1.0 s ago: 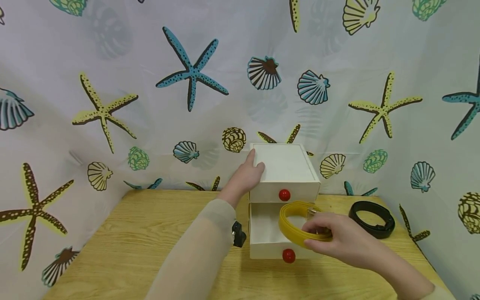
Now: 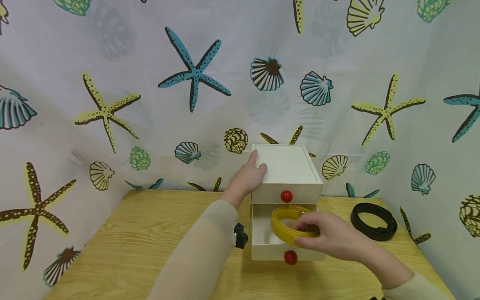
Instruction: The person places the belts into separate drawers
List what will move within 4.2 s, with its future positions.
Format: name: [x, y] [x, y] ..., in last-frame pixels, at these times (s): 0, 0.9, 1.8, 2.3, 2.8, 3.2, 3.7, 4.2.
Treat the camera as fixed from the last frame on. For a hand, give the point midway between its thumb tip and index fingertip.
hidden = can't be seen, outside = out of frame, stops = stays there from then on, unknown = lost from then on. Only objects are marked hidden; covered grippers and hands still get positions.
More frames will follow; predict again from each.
coiled yellow belt: [295, 226] [289, 224] [284, 222] stops
right hand: [275, 229] [268, 225] [263, 223] [261, 223] [261, 224] [261, 226] [262, 227] [263, 221]

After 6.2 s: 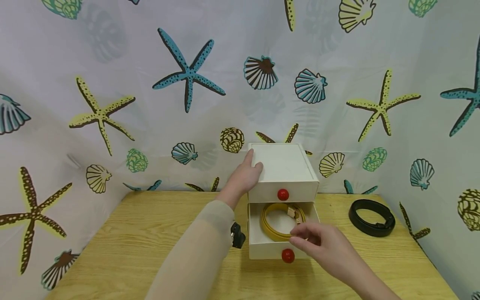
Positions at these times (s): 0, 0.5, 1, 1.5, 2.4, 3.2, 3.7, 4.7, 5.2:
white drawer with red knob: [287, 242] [287, 242] [287, 242] [287, 242] [287, 243] [287, 243] [287, 242] [285, 236] [284, 231]
right hand: [273, 229] [275, 234] [277, 240] [277, 248] [274, 251] [272, 253] [271, 252] [269, 243] [268, 237]

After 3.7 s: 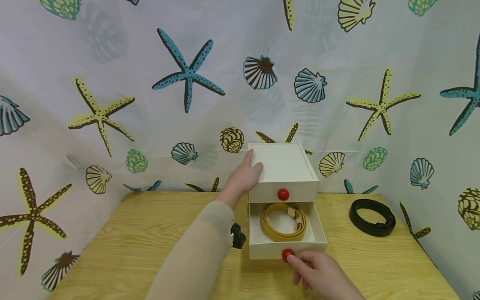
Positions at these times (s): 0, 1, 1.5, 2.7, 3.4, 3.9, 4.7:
white drawer with red knob: [287, 242] [285, 236] [284, 231] [282, 220] [282, 216] stops
right hand: [271, 252] [270, 243] [268, 238] [265, 228] [265, 221] [265, 218] [264, 215]

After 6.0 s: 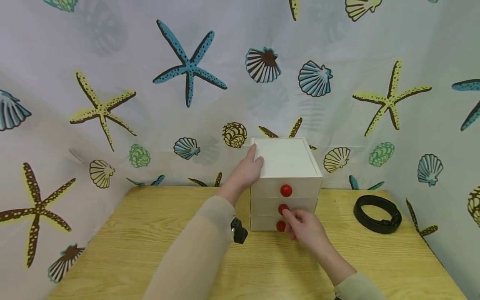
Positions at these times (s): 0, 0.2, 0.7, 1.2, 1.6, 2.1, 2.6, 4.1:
right hand: [267, 211] [268, 212] [269, 211] [270, 216] [270, 218] [270, 220] [266, 220] [264, 222]

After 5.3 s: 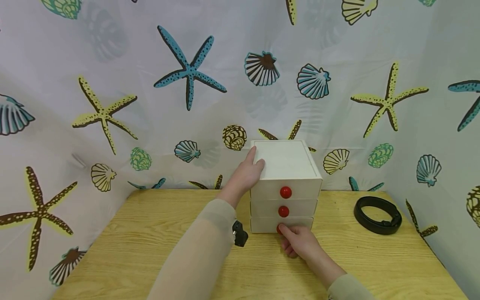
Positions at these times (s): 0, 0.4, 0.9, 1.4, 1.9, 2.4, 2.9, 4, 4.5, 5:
white drawer with red knob: [282, 226] [282, 228] [282, 231] [283, 234] [283, 237] [284, 239] [285, 242] [286, 247] stops
right hand: [263, 225] [263, 227] [264, 233] [264, 239] [264, 242] [266, 248] [267, 253] [267, 261] [268, 261] [276, 259]

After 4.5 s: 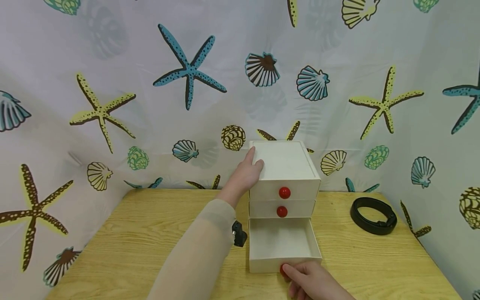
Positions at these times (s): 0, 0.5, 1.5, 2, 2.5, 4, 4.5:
right hand: [266, 261] [275, 259] [310, 251] [318, 232] [326, 221] [338, 206] [338, 207]

